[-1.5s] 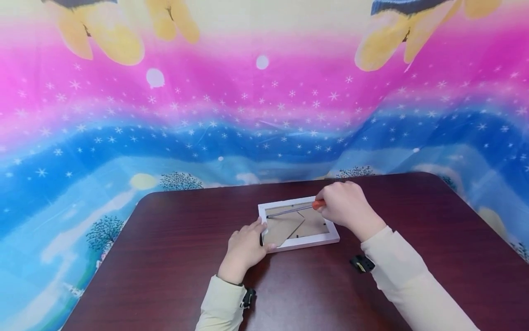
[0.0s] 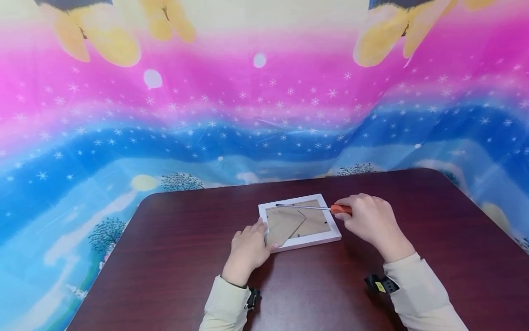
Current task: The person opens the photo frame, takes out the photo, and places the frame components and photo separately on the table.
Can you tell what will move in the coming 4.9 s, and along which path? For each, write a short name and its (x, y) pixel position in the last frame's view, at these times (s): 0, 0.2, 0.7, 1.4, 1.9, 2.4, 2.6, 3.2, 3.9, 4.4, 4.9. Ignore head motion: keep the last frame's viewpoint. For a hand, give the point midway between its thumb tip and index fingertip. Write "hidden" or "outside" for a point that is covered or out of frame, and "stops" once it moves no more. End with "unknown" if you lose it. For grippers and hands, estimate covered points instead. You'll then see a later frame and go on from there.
orange-handled screwdriver: (331, 209) (331, 209) (333, 208) (339, 204) stops
left hand: (275, 234) (275, 236) (275, 238) (279, 244) (280, 231) (271, 231) (271, 233) (273, 233) (274, 242) (274, 243) (275, 246)

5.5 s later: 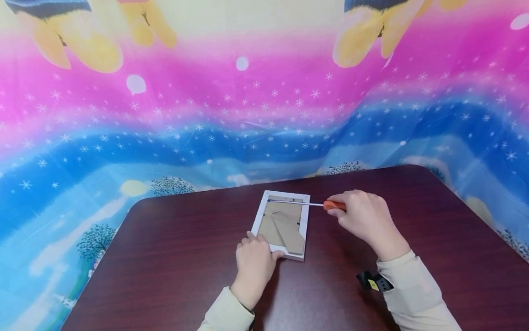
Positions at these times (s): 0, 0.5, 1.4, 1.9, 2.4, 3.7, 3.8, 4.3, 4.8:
white photo frame: (281, 223) (284, 222) (286, 221) (288, 221) stops
orange-handled screwdriver: (324, 205) (324, 205) (323, 205) (323, 207) (323, 207) (322, 217) (322, 217) (322, 216) (314, 208)
left hand: (272, 248) (276, 250) (269, 238) (275, 241) (279, 242) stops
right hand: (332, 206) (331, 208) (331, 208) (330, 208) (332, 210) (329, 219) (329, 219) (329, 218) (327, 210)

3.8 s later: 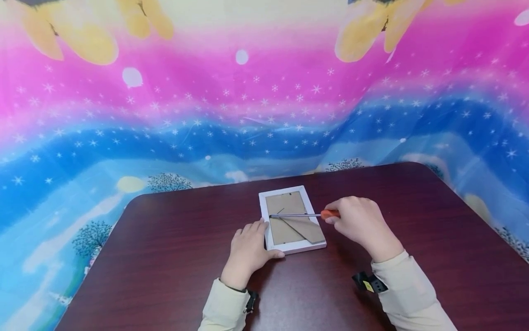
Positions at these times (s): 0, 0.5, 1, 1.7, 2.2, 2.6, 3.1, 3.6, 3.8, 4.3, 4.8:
orange-handled screwdriver: (322, 214) (322, 214) (314, 206) (290, 201) (275, 198) (274, 197) (302, 195) (316, 203) (320, 206) (331, 208) (333, 206)
right hand: (329, 217) (329, 216) (328, 207) (302, 203) (278, 206) (276, 203) (312, 197) (326, 204) (329, 207) (339, 209) (341, 208)

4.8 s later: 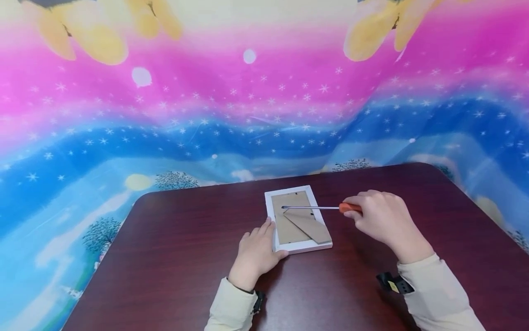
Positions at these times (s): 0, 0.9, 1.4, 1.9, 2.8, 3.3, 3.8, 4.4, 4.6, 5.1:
left hand: (284, 237) (286, 239) (284, 241) (288, 242) (297, 246) (283, 230) (283, 234) stops

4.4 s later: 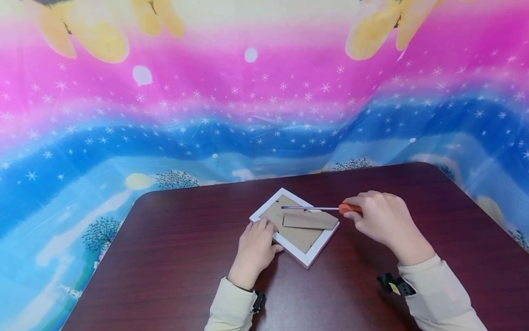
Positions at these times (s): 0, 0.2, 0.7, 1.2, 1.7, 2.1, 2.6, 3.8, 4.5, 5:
white photo frame: (294, 224) (294, 224) (294, 222) (296, 219) (300, 217) stops
orange-handled screwdriver: (340, 208) (340, 207) (342, 206) (345, 203) (350, 201) (350, 201) (349, 203) (331, 212) stops
left hand: (282, 240) (283, 240) (284, 238) (292, 234) (302, 235) (307, 231) (298, 235) (276, 229) stops
right hand: (350, 210) (350, 209) (352, 208) (355, 206) (359, 203) (360, 203) (359, 205) (341, 213) stops

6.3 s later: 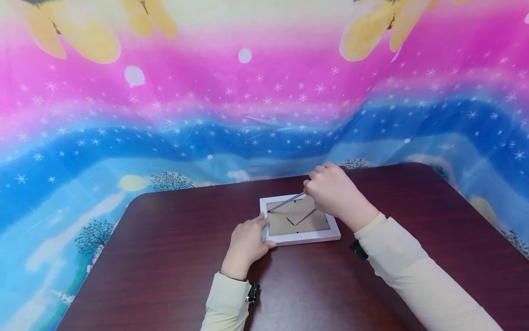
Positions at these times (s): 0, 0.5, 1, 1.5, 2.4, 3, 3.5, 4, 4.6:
orange-handled screwdriver: (306, 191) (315, 193) (320, 194) (312, 187) (311, 187) (308, 186) (290, 188) (274, 189) (305, 192)
right hand: (315, 190) (324, 194) (328, 193) (322, 187) (320, 188) (317, 187) (300, 188) (284, 186) (313, 194)

